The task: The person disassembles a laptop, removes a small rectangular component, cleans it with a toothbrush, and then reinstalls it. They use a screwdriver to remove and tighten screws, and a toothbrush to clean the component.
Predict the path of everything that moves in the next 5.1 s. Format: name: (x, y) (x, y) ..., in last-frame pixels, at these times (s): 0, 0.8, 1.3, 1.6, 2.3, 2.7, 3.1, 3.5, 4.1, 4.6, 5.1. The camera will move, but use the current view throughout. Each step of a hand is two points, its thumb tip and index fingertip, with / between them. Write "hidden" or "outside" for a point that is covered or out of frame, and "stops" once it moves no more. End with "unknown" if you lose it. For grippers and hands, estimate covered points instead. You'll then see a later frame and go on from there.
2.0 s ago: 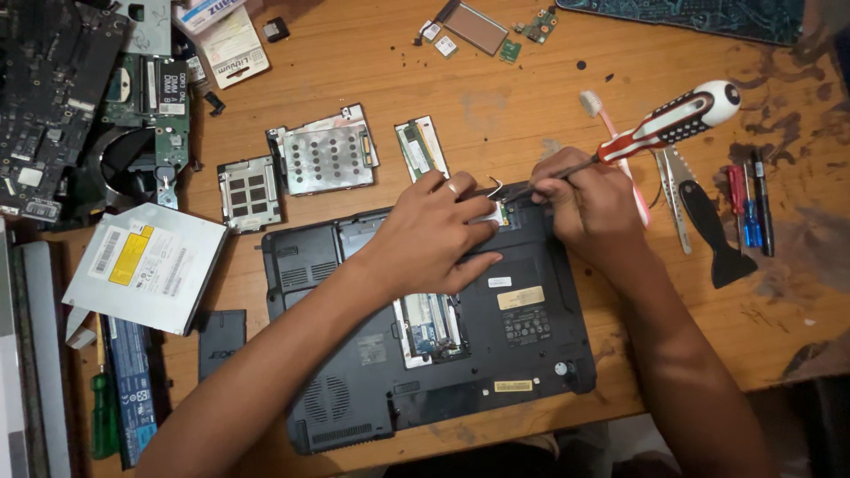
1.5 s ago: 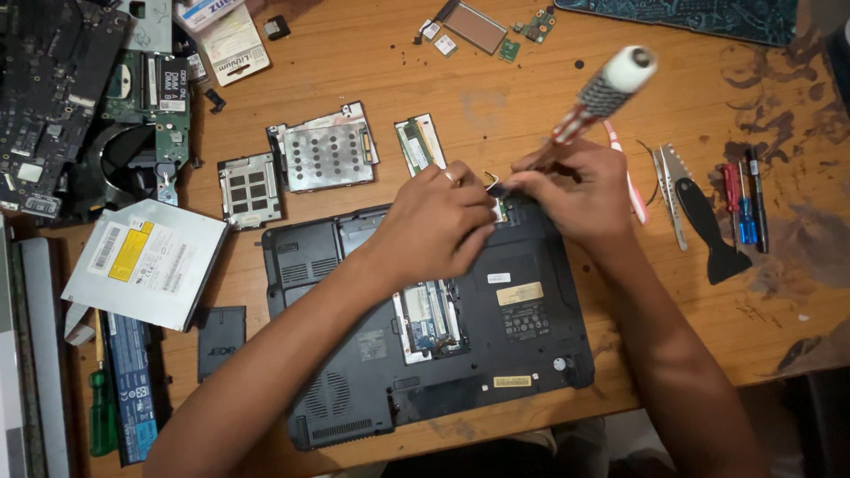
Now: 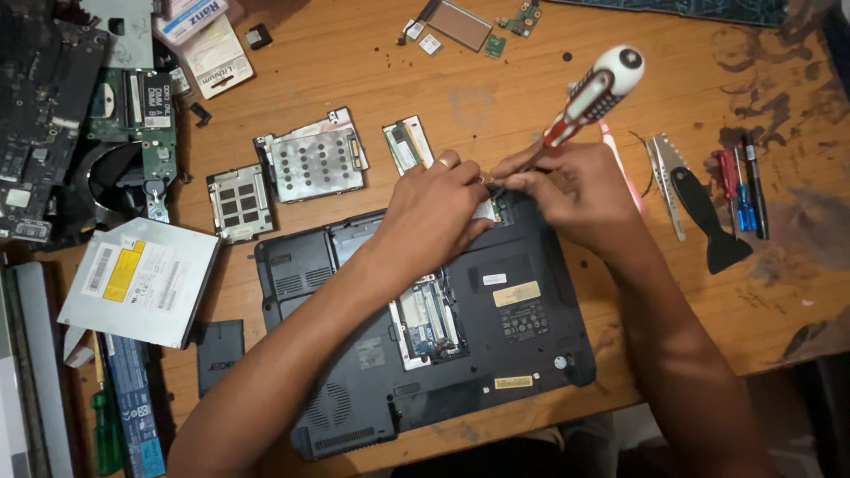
screwdriver with stars-and-stripes handle: (558, 134) (548, 133) (557, 134) (548, 129) (616, 127) (611, 112) (619, 113) (626, 121) (644, 132) (649, 134) (648, 145)
left hand: (486, 226)/(482, 202) (497, 190)/(500, 174) (505, 191)/(517, 176) (512, 181)/(519, 179) (432, 108)/(457, 85) (406, 94)/(406, 88) (439, 122)/(439, 103) (458, 135)/(461, 128) (451, 124)/(456, 119) (456, 125)/(464, 118) (457, 123)/(469, 123)
right hand: (511, 182)/(502, 170) (485, 191)/(520, 186) (513, 167)/(523, 155) (517, 175)/(524, 150) (577, 145)/(581, 147) (564, 113)/(562, 114) (571, 117)/(566, 115) (572, 122)/(568, 121) (587, 126)/(584, 124) (589, 128)/(587, 125) (584, 136)/(591, 128)

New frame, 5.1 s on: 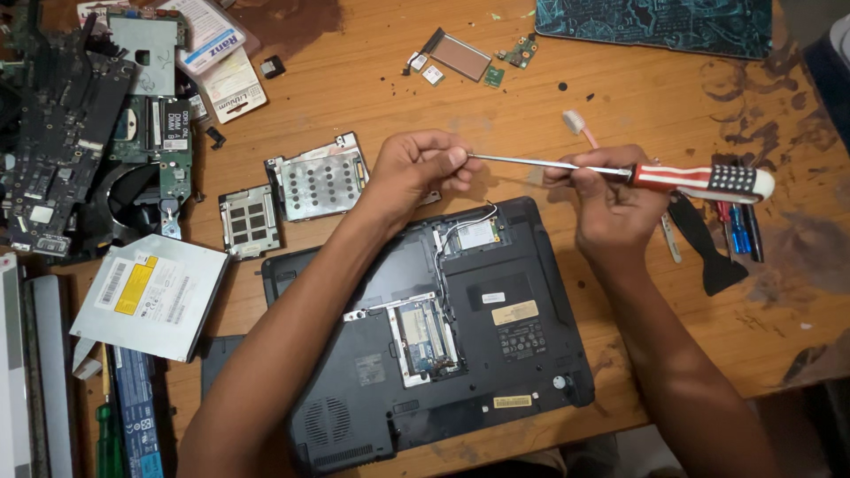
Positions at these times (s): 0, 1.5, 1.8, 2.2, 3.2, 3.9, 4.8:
screwdriver with stars-and-stripes handle: (640, 175) (627, 173) (581, 191) (576, 195) (560, 189) (556, 194) (660, 125)
left hand: (460, 152)/(471, 152) (474, 150)/(482, 161) (479, 158)/(486, 169) (498, 195)/(505, 186) (511, 233)/(518, 222) (509, 223)/(520, 219) (445, 155)/(451, 151)
right hand: (580, 165)/(586, 159) (579, 184)/(571, 199) (543, 202)/(541, 216) (533, 212)/(538, 220) (520, 214)/(533, 201) (516, 214)/(533, 205) (631, 155)/(647, 160)

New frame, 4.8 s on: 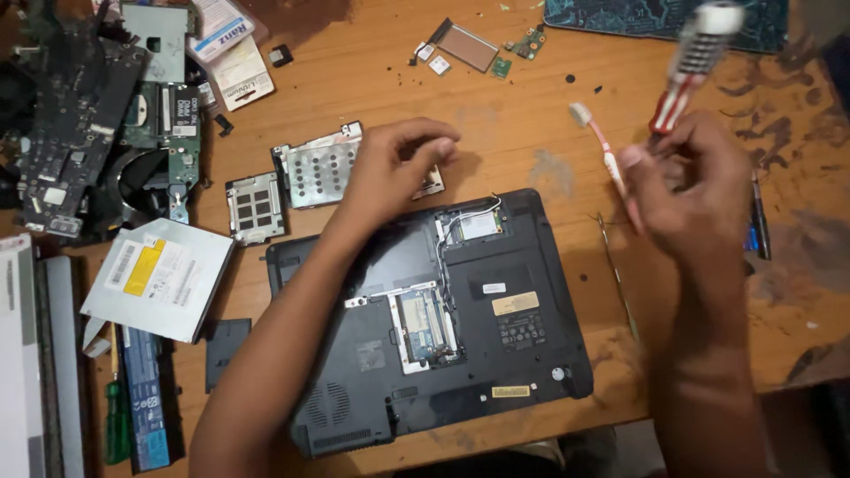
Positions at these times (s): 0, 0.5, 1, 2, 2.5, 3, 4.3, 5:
screwdriver with stars-and-stripes handle: (665, 119) (650, 149) (621, 171) stops
thin white antenna wire: (471, 212) (473, 213) (474, 212) (450, 231) (450, 232) (450, 234) (446, 233) (495, 230)
left hand: (452, 150)/(458, 146) (443, 227)/(443, 211) (449, 238)/(441, 227) (444, 249)/(449, 231) (446, 246)/(439, 233) (443, 241)/(439, 229) (441, 242)/(438, 225) (472, 239)/(466, 229)
right hand: (637, 151)/(653, 157) (652, 174)/(668, 177) (638, 176)/(656, 170) (474, 238)/(463, 226) (467, 242)/(460, 229) (468, 247)/(460, 236) (497, 246)/(469, 240) (533, 214)/(524, 188)

